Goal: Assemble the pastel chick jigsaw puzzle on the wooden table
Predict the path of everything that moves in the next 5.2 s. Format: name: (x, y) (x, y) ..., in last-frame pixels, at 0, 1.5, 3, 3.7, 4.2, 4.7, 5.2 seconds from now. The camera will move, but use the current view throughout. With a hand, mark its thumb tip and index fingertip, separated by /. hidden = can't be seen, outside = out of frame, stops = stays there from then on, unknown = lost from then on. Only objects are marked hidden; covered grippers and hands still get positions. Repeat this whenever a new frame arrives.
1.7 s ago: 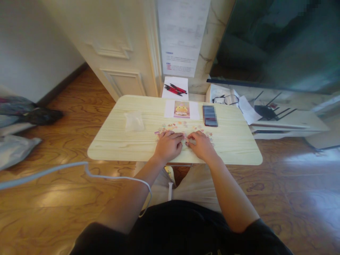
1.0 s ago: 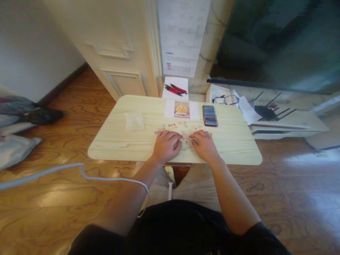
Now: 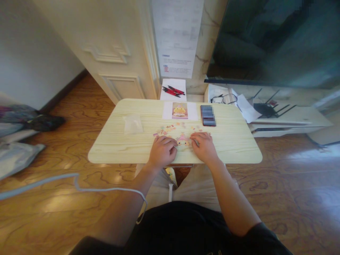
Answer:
left hand: (174, 148)/(178, 147) (180, 159)/(176, 162) (149, 145)/(158, 143) (156, 151)/(161, 145) (157, 147)/(158, 145) (163, 149)/(164, 149) (161, 144)/(162, 144)
right hand: (193, 141)/(189, 140) (197, 143)/(191, 138) (200, 141)/(195, 137) stops

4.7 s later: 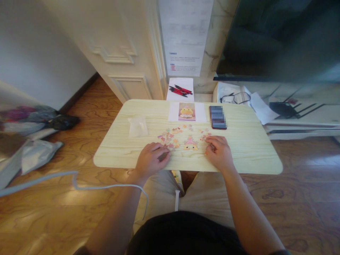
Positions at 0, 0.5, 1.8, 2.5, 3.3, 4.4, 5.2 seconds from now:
small pastel yellow-pink jigsaw piece: hidden hidden hidden (175, 132) (173, 131) (189, 138) (193, 140)
left hand: (169, 154)/(169, 154) (166, 149)/(168, 149) (173, 135)/(175, 133) (174, 134)/(175, 134) (174, 133)/(174, 132) (187, 143)/(185, 138) (188, 148)/(188, 143)
right hand: (211, 146)/(204, 142) (211, 145)/(205, 142) (212, 145)/(205, 142) (212, 145)/(205, 142) (212, 145)/(206, 142) (194, 138)/(191, 136) (196, 141)/(194, 141)

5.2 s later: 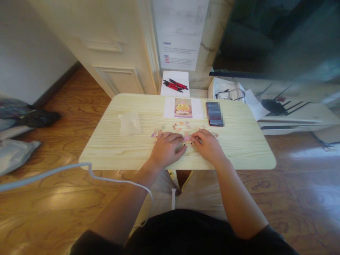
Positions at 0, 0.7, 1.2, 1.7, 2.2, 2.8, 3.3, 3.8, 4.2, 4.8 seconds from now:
left hand: (185, 147)/(186, 141) (186, 146)/(188, 141) (186, 145)/(188, 140) (186, 146)/(188, 140) (185, 146)/(188, 142) (185, 147)/(187, 144) (183, 147)/(187, 141) (183, 146)/(185, 142) (183, 145)/(186, 142) (183, 151)/(181, 153)
right hand: (194, 139)/(191, 139) (191, 140)/(188, 139) (191, 141)/(185, 140) (192, 141)/(185, 141) (193, 140)/(190, 140) (194, 138)/(193, 139) (194, 138)/(194, 138) (202, 142)/(200, 141) (219, 140)/(213, 137) (213, 139)/(210, 137)

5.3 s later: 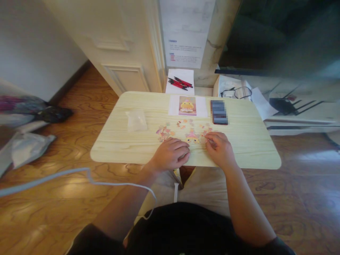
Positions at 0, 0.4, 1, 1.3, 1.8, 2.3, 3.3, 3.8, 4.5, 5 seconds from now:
left hand: (188, 155)/(188, 154) (160, 135)/(164, 133) (178, 150)/(177, 138) (179, 150)/(178, 138) (178, 150)/(178, 137) (178, 150)/(178, 139) (152, 132)/(163, 130) (149, 131)/(161, 129) (143, 130)/(158, 127) (177, 146)/(178, 134)
right hand: (208, 142)/(204, 138) (221, 144)/(213, 141) (227, 146)/(224, 141) (212, 150)/(209, 146) (214, 147)/(212, 147) (220, 145)/(217, 143) (214, 145)/(210, 139) (212, 143)/(207, 137) (210, 142)/(203, 137) (229, 149)/(222, 141)

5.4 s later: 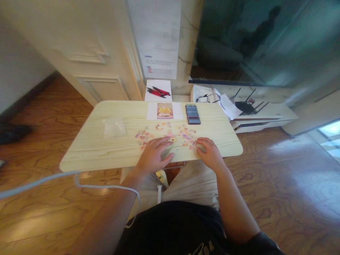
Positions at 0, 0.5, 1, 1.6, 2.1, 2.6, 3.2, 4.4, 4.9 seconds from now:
left hand: (172, 155)/(174, 144) (188, 157)/(190, 147) (190, 157)/(193, 146) (190, 159)/(192, 146) (190, 157)/(191, 145) (174, 146)/(176, 136) (147, 143)/(145, 130) (141, 151)/(134, 135) (148, 153)/(142, 135)
right hand: (199, 149)/(195, 142) (202, 149)/(199, 143) (198, 149)/(196, 142) (194, 150)/(194, 140) (193, 150)/(192, 140) (180, 140)/(177, 132) (171, 141)/(167, 134) (164, 147)/(160, 142) (166, 148)/(161, 141)

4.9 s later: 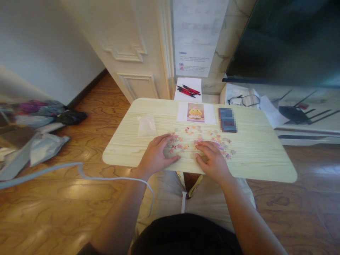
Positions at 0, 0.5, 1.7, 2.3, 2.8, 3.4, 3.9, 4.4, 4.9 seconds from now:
small pale yellow jigsaw piece: hidden (186, 145) (204, 144) (201, 143) (206, 144) (202, 146) (202, 146) (202, 146) (199, 146)
left hand: (178, 157)/(175, 137) (187, 149)/(188, 145) (205, 148)/(201, 144) (193, 147)/(199, 143) (199, 149)/(201, 144) (202, 151)/(203, 144) (199, 150)/(204, 145) (195, 147)/(200, 145) (196, 148)/(200, 146)
right hand: (198, 155)/(194, 148) (205, 151)/(202, 145) (208, 145)/(206, 142) (208, 146)/(202, 145) (211, 145)/(207, 143) (206, 147)/(203, 144) (206, 147)/(204, 143) (204, 148)/(201, 147) (203, 148)/(199, 145)

